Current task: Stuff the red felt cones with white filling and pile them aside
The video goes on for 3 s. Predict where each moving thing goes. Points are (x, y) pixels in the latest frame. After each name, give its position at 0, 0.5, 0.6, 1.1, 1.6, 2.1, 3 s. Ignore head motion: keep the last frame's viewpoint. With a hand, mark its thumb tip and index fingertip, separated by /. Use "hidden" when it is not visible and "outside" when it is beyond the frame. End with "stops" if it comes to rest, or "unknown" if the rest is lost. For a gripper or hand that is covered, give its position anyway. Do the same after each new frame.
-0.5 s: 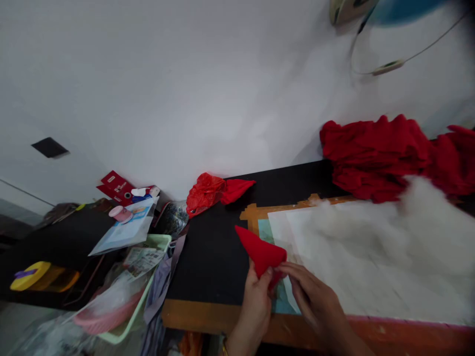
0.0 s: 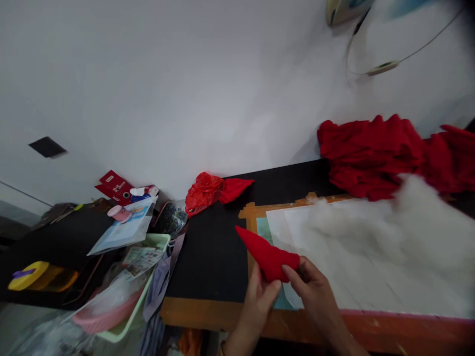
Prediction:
red felt cone: (269, 256) (269, 258) (269, 260) (271, 259) (266, 264) (275, 270) (266, 269)
left hand: (278, 276)/(271, 252) (252, 248)/(257, 241) (257, 251)/(258, 242) (260, 251)/(260, 245) (251, 248)/(252, 241) (266, 257)/(264, 251) (251, 254)/(255, 252)
right hand: (284, 265)/(282, 264) (274, 272)/(269, 256) (273, 269)/(267, 260) (270, 268)/(264, 255) (277, 279)/(275, 289) (273, 273)/(269, 276) (278, 280)/(266, 269)

